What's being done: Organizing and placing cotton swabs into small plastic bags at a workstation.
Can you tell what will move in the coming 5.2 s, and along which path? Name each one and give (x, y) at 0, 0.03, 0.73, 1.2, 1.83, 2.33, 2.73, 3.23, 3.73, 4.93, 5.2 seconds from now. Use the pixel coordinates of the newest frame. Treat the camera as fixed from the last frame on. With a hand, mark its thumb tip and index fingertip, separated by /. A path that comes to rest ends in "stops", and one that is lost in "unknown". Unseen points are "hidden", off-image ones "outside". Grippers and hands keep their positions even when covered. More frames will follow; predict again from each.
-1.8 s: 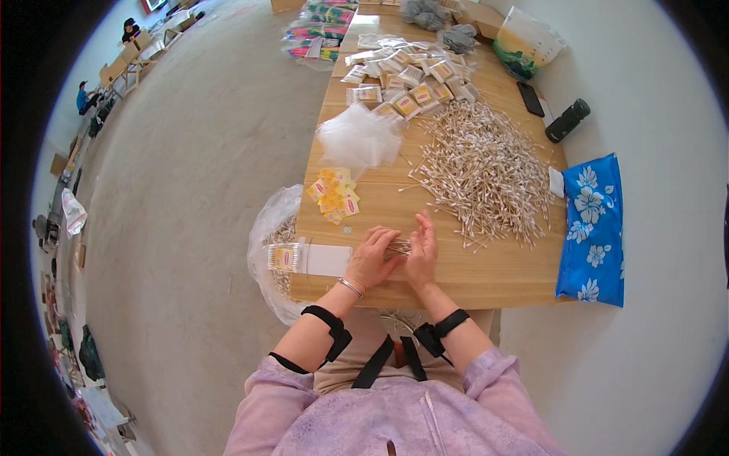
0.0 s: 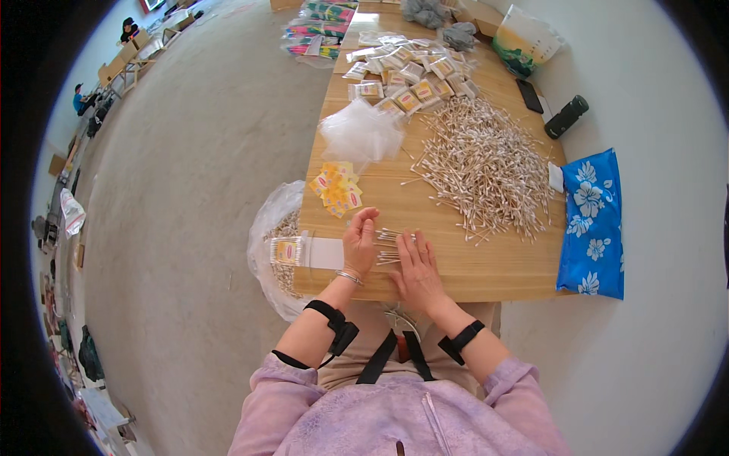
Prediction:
few loose cotton swabs: hidden hidden (475, 234) (469, 234) (404, 228) (401, 223) (398, 221) (399, 236) hidden hidden hidden
left hand: (369, 219)/(374, 211) (368, 219)/(374, 211) (392, 243)/(391, 219) (402, 260)/(400, 235) (398, 253)/(391, 225) (384, 245)/(379, 221) (380, 244)/(374, 218) (371, 228)/(367, 207) (369, 228)/(375, 214) stops
right hand: (394, 275)/(400, 240) (394, 271)/(401, 235) (407, 255)/(418, 225) (470, 236)/(471, 231) (411, 232)/(412, 227) (419, 226)/(418, 224) (413, 225)/(411, 218) (432, 235)/(430, 222) (387, 261)/(403, 227) (380, 274)/(396, 232) (380, 271)/(394, 227)

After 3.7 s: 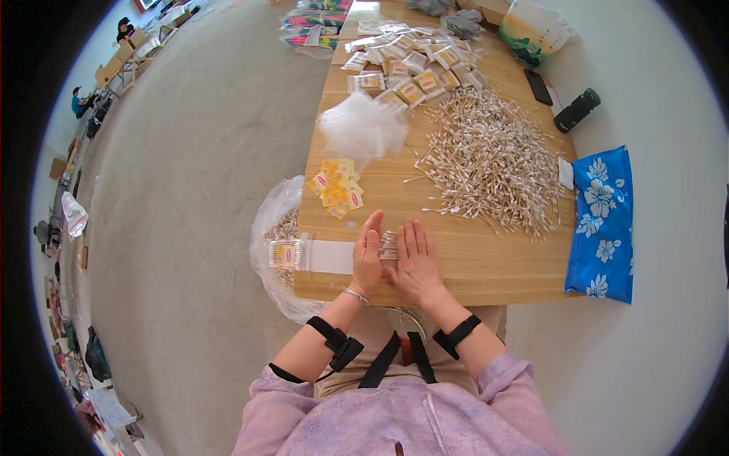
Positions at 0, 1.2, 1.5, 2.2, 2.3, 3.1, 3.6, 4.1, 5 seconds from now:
right hand: (391, 261)/(407, 226) (384, 275)/(400, 231) (384, 271)/(399, 226) (413, 226)/(422, 202) (414, 225)/(423, 202) (413, 234)/(410, 215) (415, 236)/(414, 215) (383, 277)/(405, 232) (384, 279)/(405, 230)

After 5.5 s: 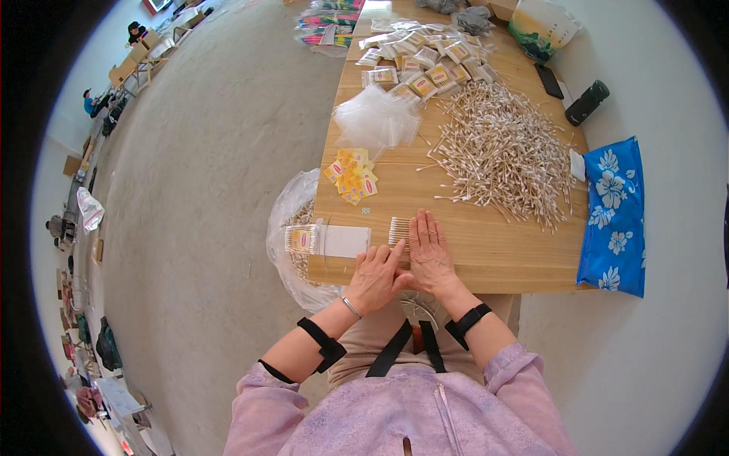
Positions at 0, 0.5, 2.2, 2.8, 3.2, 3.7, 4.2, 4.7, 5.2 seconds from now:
bunch of cotton swabs: (402, 233) (401, 232) (403, 234) (403, 235) (401, 239) (399, 243) (387, 240) (350, 241) (350, 243)
left hand: (408, 277)/(401, 242) (410, 272)/(400, 237) (403, 254)/(397, 224) (399, 255)/(396, 222) (393, 219)/(393, 209) (383, 223)/(386, 209) (367, 219)/(375, 207) (326, 220)/(336, 208) (327, 224)/(340, 210)

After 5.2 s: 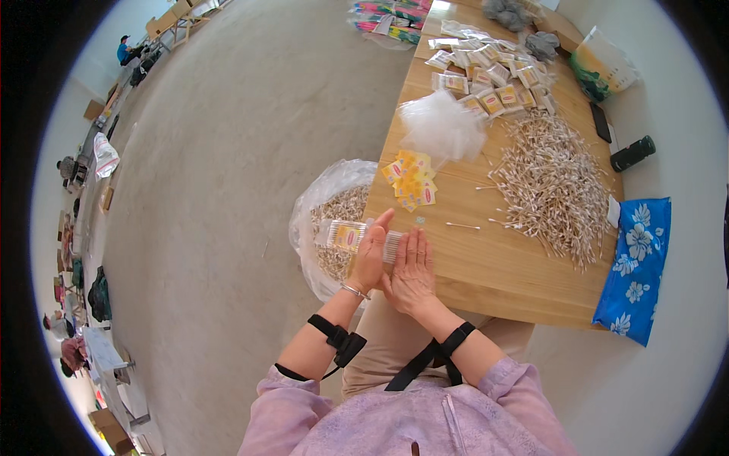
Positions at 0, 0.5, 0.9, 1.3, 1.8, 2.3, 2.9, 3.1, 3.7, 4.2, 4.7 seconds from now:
bunch of cotton swabs: (395, 247) (387, 246) (374, 243) (375, 243) (376, 244) hidden hidden hidden hidden hidden hidden
left hand: (378, 226)/(390, 212) (362, 224)/(357, 205) (343, 217)/(353, 213) (339, 215)/(354, 213) (331, 212)/(348, 206) (336, 215)/(354, 208) (346, 240)/(352, 245) (344, 231)/(349, 235) (319, 223)/(322, 221) (345, 215)/(359, 219) (338, 238)/(347, 245)
right hand: (381, 274)/(406, 234) (378, 272)/(405, 233) (365, 270)/(392, 230) unknown

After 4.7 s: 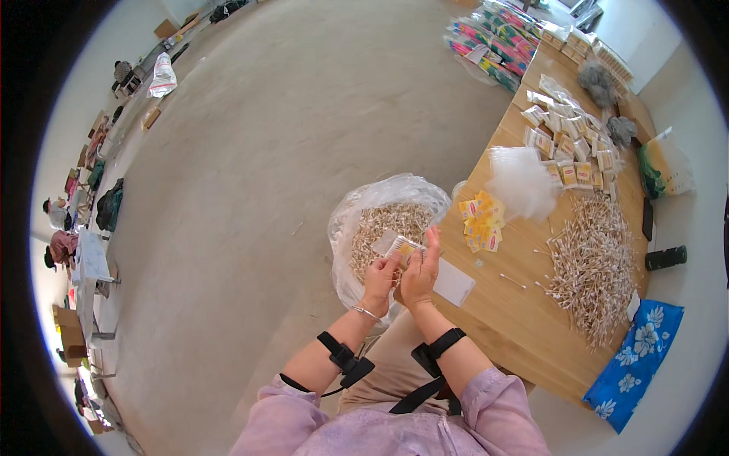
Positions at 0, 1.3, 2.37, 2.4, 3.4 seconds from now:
small plastic swab bag with yellow label: (402, 249) (397, 250) (398, 249) (398, 248) (392, 237)
left hand: (390, 251)/(394, 259) (403, 255)/(403, 261) (397, 247)/(401, 243) (398, 247)/(401, 243) (400, 234)/(400, 241)
right hand: (417, 253)/(428, 230) (412, 247)/(410, 234) (410, 251)/(413, 232) (410, 251)/(414, 232) (398, 247)/(419, 226)

